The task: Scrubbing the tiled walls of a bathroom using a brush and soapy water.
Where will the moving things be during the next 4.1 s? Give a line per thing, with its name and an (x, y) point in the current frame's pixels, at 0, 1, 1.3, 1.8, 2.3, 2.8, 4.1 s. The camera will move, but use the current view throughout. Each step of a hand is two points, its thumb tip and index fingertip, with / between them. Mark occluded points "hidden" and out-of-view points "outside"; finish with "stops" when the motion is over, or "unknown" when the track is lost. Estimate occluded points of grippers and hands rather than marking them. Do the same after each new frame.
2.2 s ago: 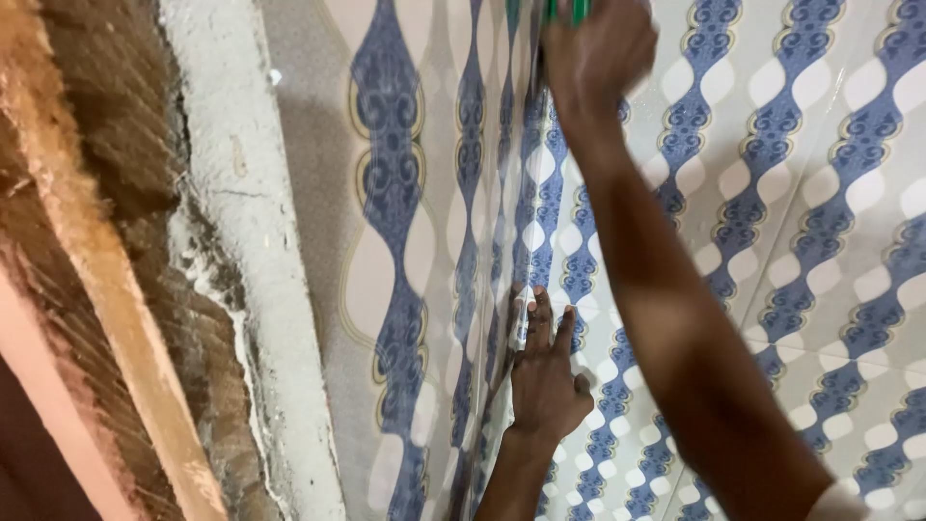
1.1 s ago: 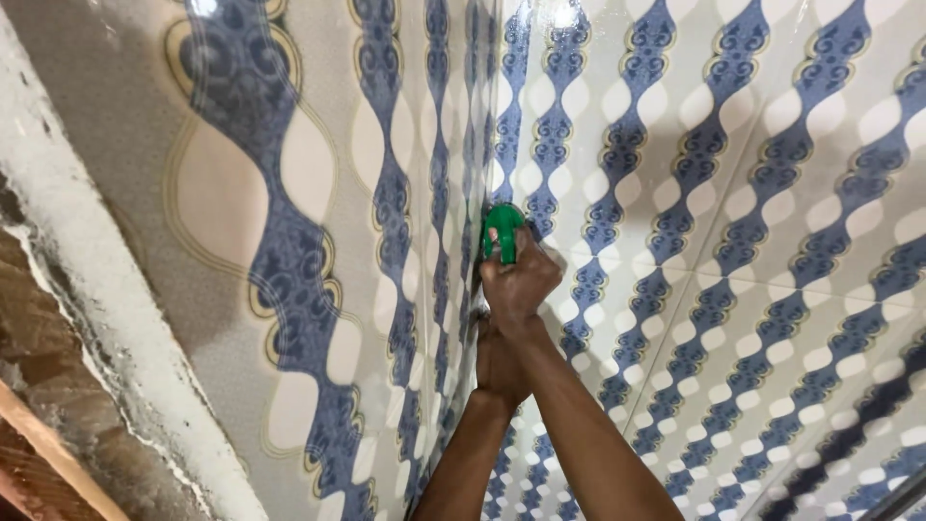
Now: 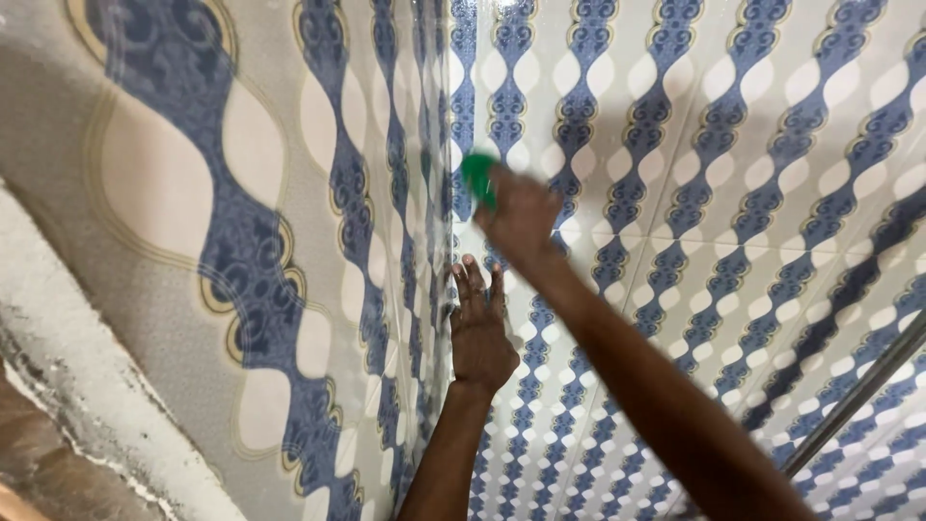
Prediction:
green scrub brush: (482, 179) (495, 198) (593, 127) (538, 244) (529, 228) (584, 95) outside
left hand: (500, 334)/(492, 265) (495, 320)/(478, 252) (491, 321)/(475, 250) (487, 202)/(479, 145) (500, 184)/(468, 133) (535, 205)/(491, 144) (561, 246)/(499, 148)
right hand: (485, 195)/(478, 170) (500, 212)/(517, 193) (585, 152)/(619, 154) (537, 261)/(555, 255) (523, 240)/(528, 226) (571, 111)/(577, 101) outside

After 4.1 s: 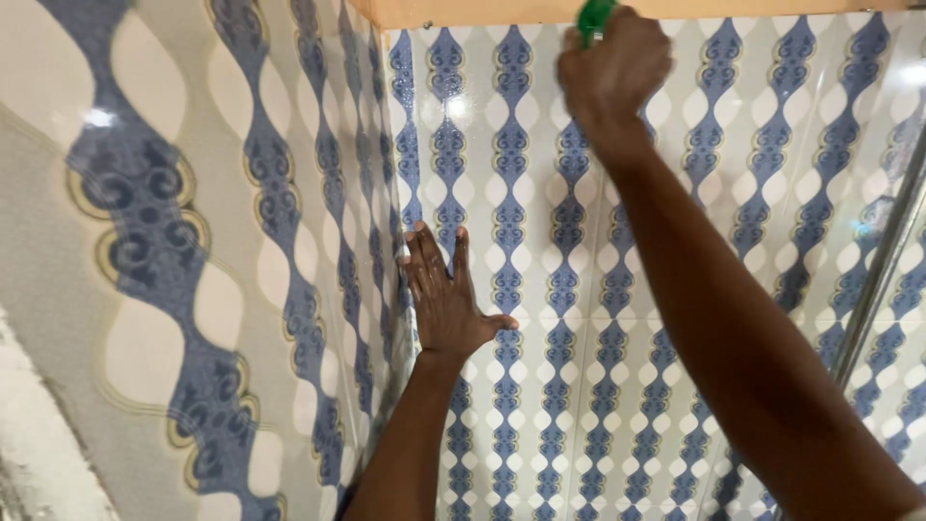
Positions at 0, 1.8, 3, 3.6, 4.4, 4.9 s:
green scrub brush: (595, 19) hidden (402, 262) (403, 288) (487, 291) (556, 354)
left hand: (522, 321)/(455, 226) (521, 327)/(460, 234) (497, 351)/(429, 282) (479, 362)/(430, 317) (483, 405)/(438, 329) (512, 349)/(504, 284)

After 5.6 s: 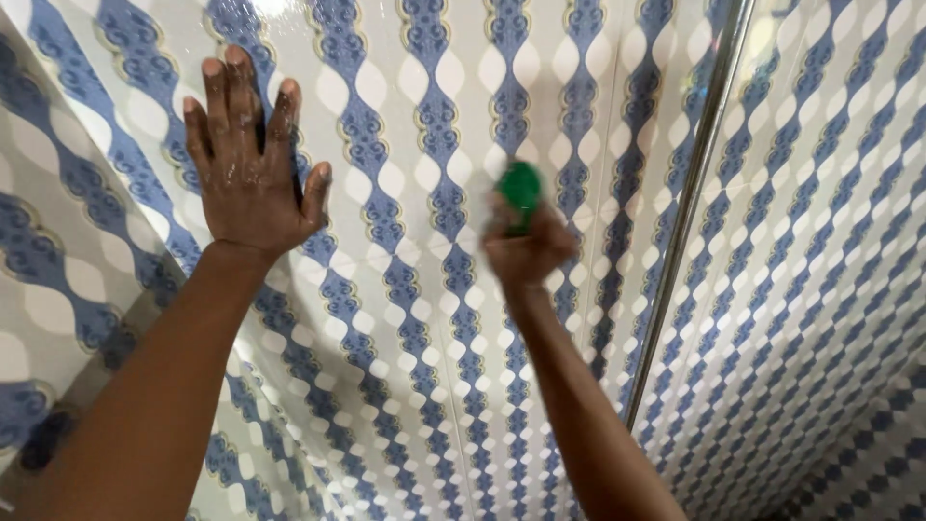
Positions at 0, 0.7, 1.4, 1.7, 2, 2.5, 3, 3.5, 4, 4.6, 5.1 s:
green scrub brush: (519, 194) (599, 215) outside outside outside outside outside outside outside outside outside
left hand: (321, 154)/(288, 81) (331, 163)/(301, 94) outside outside outside outside outside outside outside outside outside
right hand: (514, 189)/(518, 203) (582, 217)/(589, 235) outside outside outside outside outside outside outside outside outside

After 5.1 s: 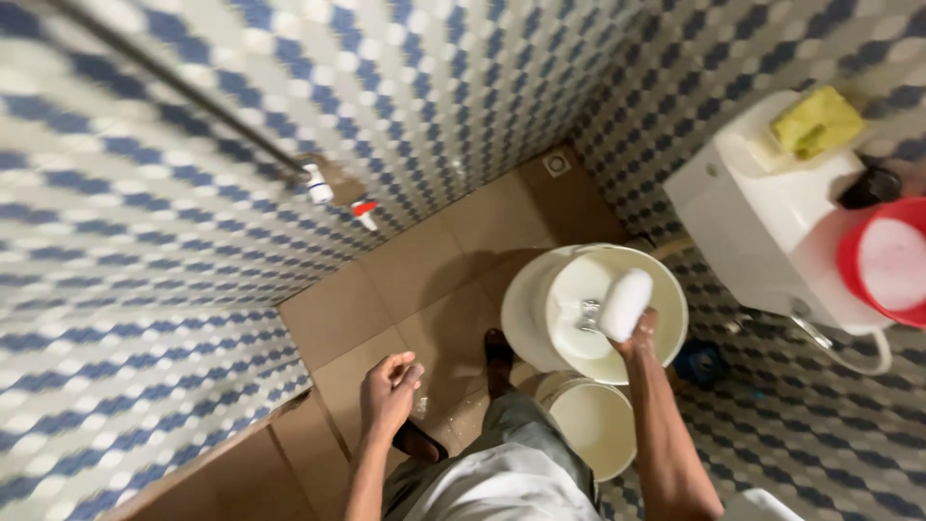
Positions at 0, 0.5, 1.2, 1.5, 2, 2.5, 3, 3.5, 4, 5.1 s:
green scrub brush: (625, 305) (493, 259) hidden hidden hidden hidden hidden hidden hidden hidden
left hand: (416, 366)/(411, 355) (231, 385)/(234, 372) outside unknown
right hand: (625, 293)/(602, 286) (512, 249)/(496, 239) unknown

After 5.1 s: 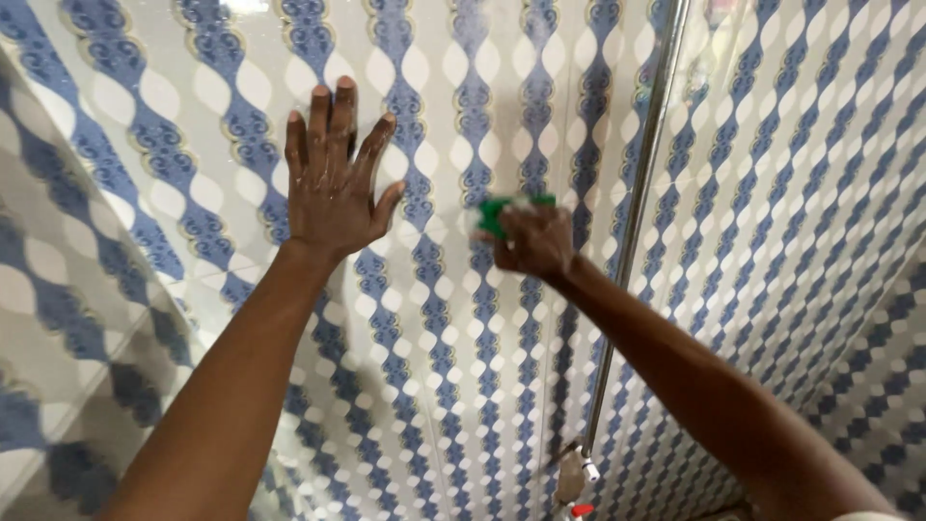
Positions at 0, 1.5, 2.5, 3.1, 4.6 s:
green scrub brush: (506, 216) outside outside hidden outside
left hand: (397, 175)/(382, 115) (467, 178)/(449, 111) (478, 172)/(466, 109) (475, 171)/(461, 109) (258, 212)/(182, 153)
right hand: (480, 221)/(486, 219) outside outside outside outside

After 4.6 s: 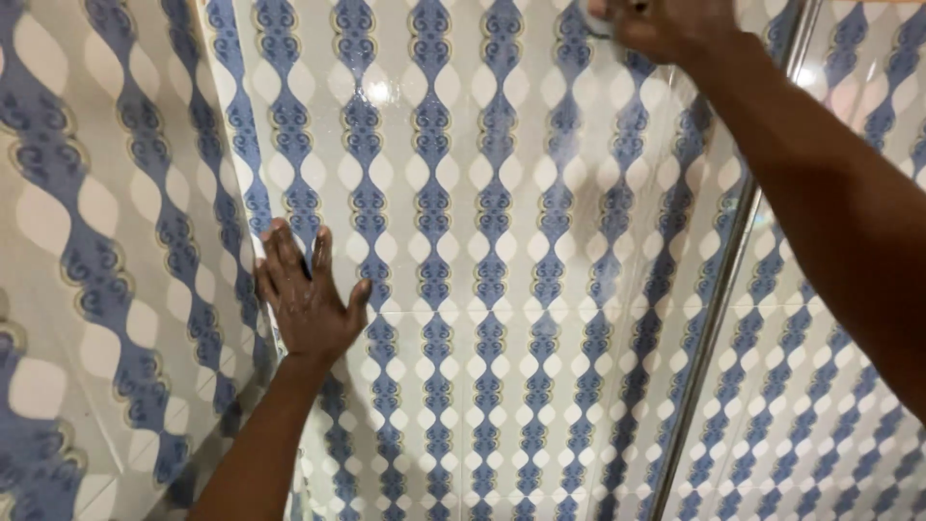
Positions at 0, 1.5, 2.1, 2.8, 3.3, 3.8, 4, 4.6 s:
green scrub brush: (599, 14) (538, 41) (408, 2) (503, 18) outside (407, 10) (427, 14) hidden
left hand: (362, 277)/(320, 226) (364, 286)/(340, 241) (361, 292)/(336, 246) (361, 295)/(335, 251) (360, 299)/(332, 255) (359, 302)/(331, 258) (361, 304)/(332, 260) (378, 298)/(345, 254)
right hand: (580, 4)/(593, 11) (521, 49)/(525, 45) (398, 18)/(417, 10) (480, 24)/(497, 13) (324, 17)/outside unknown

